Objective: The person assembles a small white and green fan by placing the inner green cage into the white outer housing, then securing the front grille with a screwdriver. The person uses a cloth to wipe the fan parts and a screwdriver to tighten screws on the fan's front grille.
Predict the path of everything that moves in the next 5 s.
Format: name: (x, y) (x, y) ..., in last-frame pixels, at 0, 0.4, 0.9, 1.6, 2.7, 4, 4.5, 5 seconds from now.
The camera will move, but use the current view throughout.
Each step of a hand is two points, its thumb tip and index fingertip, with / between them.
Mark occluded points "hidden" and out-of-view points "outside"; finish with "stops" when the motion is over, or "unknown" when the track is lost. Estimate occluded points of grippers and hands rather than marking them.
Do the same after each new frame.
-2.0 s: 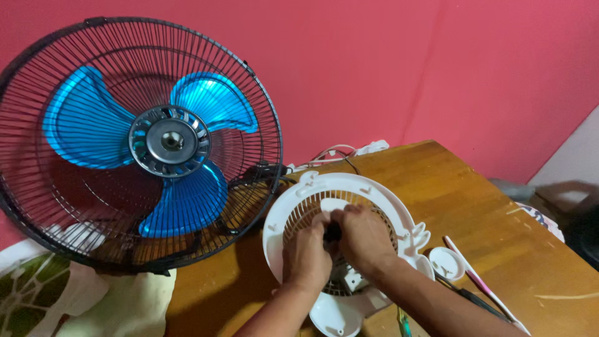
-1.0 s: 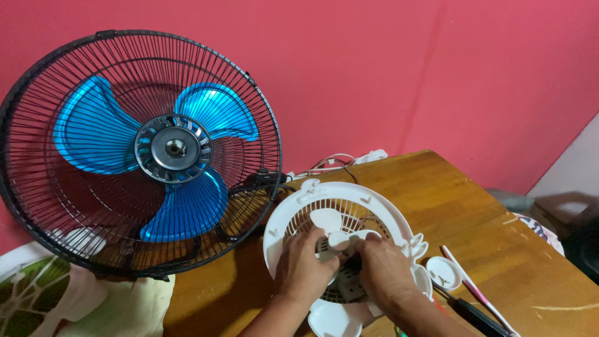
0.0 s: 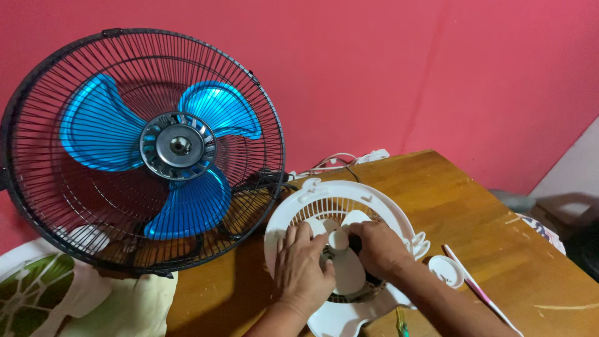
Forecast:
dark cloth: (357, 245) (343, 252) (353, 232) (348, 242) (343, 218) (368, 252) (382, 252) (370, 235)
left hand: (329, 265)/(327, 237) (328, 256)/(330, 248) (345, 262)/(327, 247) (325, 261)/(324, 215) (323, 252)/(302, 226) (339, 252)/(343, 228) (328, 247)/(331, 250) (329, 249)/(343, 244)
right hand: (358, 245)/(345, 234) (357, 250)/(345, 241) (361, 230)/(351, 211) (346, 236)/(350, 221) (348, 218)/(342, 205) (374, 234)/(368, 229) (371, 238)/(375, 239) (367, 216)/(366, 212)

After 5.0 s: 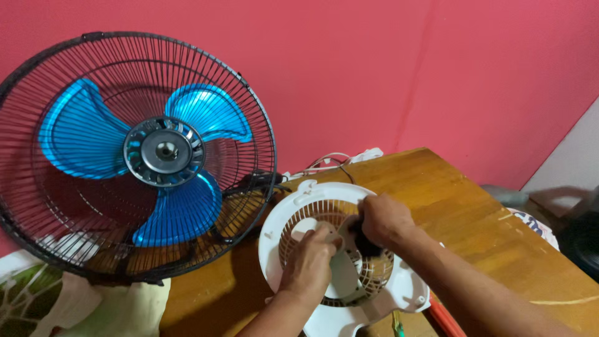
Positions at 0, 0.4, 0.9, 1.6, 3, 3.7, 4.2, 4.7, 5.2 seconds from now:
dark cloth: (365, 240) (373, 262) (338, 223) (358, 237) (342, 226) (343, 222) (445, 245) (421, 258) (406, 217)
white fan housing with blades: (335, 255) (334, 255) (335, 253) (340, 256) (339, 256) (342, 258) (339, 257) (346, 245) (340, 214)
left hand: (324, 255)/(338, 250) (333, 256)/(335, 243) (331, 247)/(327, 241) (348, 258)/(340, 247) (334, 250)/(335, 252) (339, 247)/(338, 251) (282, 284)/(241, 248) (289, 267)/(296, 261) (291, 235)/(295, 232)
right hand: (361, 220)/(360, 216) (368, 242)/(359, 239) (348, 226)/(339, 210) (355, 227)/(351, 226) (351, 229)/(339, 217) (347, 221)/(344, 213) (445, 235)/(446, 237) (421, 247)/(410, 253) (409, 207)/(394, 204)

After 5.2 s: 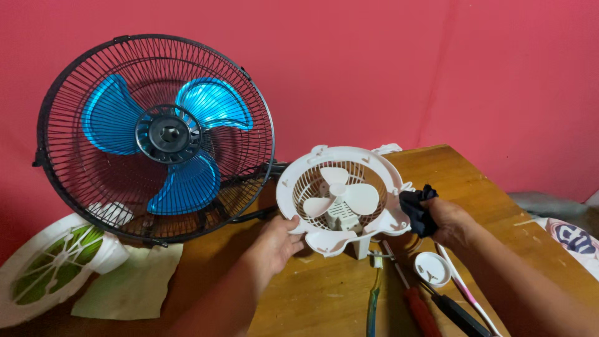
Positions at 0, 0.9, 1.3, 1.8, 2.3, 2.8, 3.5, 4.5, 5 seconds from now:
dark cloth: (417, 211) (402, 251) (377, 249) (374, 271) (383, 316) (374, 299) (334, 223) (329, 208) (329, 170)
white fan housing with blades: (341, 198) (303, 274) stops
white fan cover with green grille: (58, 264) (58, 264) (42, 268) (27, 277) (11, 303) outside (313, 239) (318, 190) (310, 188)
left hand: (297, 217)/(302, 215) (76, 309)/(98, 311) (52, 299)/(77, 288) (70, 308)/(88, 294) (102, 307)/(120, 296) (146, 301)/(162, 290) (243, 220)/(261, 222) (269, 179)/(281, 195) (264, 176)/(280, 179)
right hand: (421, 200)/(406, 197) (400, 235)/(389, 240) (380, 233)/(367, 236) (375, 251)/(362, 257) (382, 292)/(375, 295) (367, 275)/(359, 275) (340, 230)/(338, 202) (342, 217)/(331, 193) (339, 184)/(326, 159)

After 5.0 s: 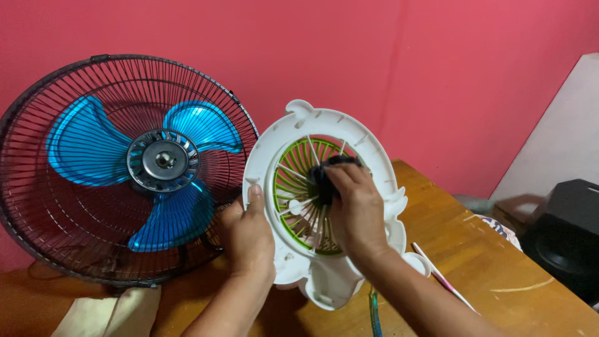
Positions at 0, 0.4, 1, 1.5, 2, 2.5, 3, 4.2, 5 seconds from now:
dark cloth: (329, 178) (308, 178) (295, 221) (294, 193) (315, 202) (358, 194) (339, 203) (362, 109) (307, 170)
white fan cover with green grille: (320, 197) (342, 197) (329, 176) (328, 180) (325, 188) (308, 152) (312, 147) (361, 167) (356, 177)
left hand: (257, 190)/(272, 192) (264, 181)/(279, 199) (260, 155)/(277, 167) (267, 158)/(282, 171) (266, 159)/(280, 172) (235, 145)/(254, 158) (243, 141)/(256, 148) (330, 137)/(331, 151) (268, 143)/(299, 166)
right hand: (340, 191)/(326, 168) (306, 196)/(300, 168) (300, 246)/(292, 212) (303, 212)/(291, 187) (325, 211)/(314, 189) (370, 211)/(369, 187) (352, 215)/(353, 190) (366, 106)/(362, 80) (296, 198)/(290, 175)

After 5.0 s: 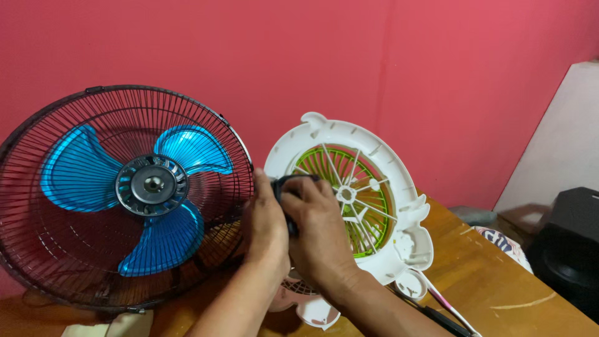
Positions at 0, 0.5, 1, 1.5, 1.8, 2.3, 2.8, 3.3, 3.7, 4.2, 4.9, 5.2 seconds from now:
dark cloth: (287, 197) (276, 238) (310, 214) (482, 219) (455, 259) (416, 269) (468, 250) stops
white fan housing with blades: (304, 298) (304, 298) (304, 298) (304, 298) (304, 298) (304, 298) (304, 298) (304, 298) (304, 298) (304, 298) (313, 290) (321, 297)
white fan cover with green grille: (343, 198) (330, 201) (316, 209) (360, 197) (346, 234) (327, 237) (325, 240) (322, 238) (318, 240) (320, 241) (327, 237) (332, 243)
left hand: (255, 169)/(287, 189) (241, 182)/(276, 196) (233, 176)/(254, 188) (366, 261)/(330, 217) (351, 318)/(332, 263) (315, 318)/(314, 276) (319, 317)/(316, 278) (315, 315)/(315, 280) (300, 300)/(296, 268) (254, 274)/(244, 263) (252, 264)/(254, 265) (264, 287)/(272, 286)
right hand: (283, 222)/(276, 200) (286, 262)/(277, 241) (336, 217)/(317, 191) (465, 160)/(440, 193) (435, 219)/(419, 217) (400, 234)/(380, 227) (480, 226)/(496, 231) (448, 256)/(469, 234) (384, 262)/(388, 270) (381, 269)/(387, 271) (396, 261)/(395, 262) (404, 259)/(400, 258)

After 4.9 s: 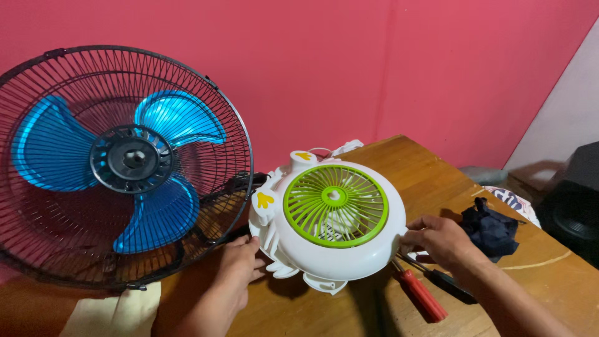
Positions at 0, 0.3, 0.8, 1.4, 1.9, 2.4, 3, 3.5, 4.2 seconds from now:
white fan housing with blades: (314, 276) (322, 285) (323, 326) stops
white fan cover with green grille: (334, 212) (339, 217) (344, 235) (340, 239) (342, 235) (355, 216) (337, 240) (328, 246) (322, 251)
left hand: (258, 239)/(260, 240) (271, 261)/(278, 260) (280, 285)/(260, 270) (310, 247)/(290, 223) (283, 204)/(274, 182) (292, 192)/(277, 171) (271, 249)/(256, 233) (265, 257)/(249, 243) (261, 238)/(252, 227)
right hand: (406, 235)/(405, 237) (415, 233)/(411, 232) (421, 223)/(418, 222) (417, 220)/(413, 219) (420, 273)/(419, 284) (420, 267)/(421, 268) (409, 256)/(408, 252) (391, 262)/(395, 259) (389, 271)/(398, 271)

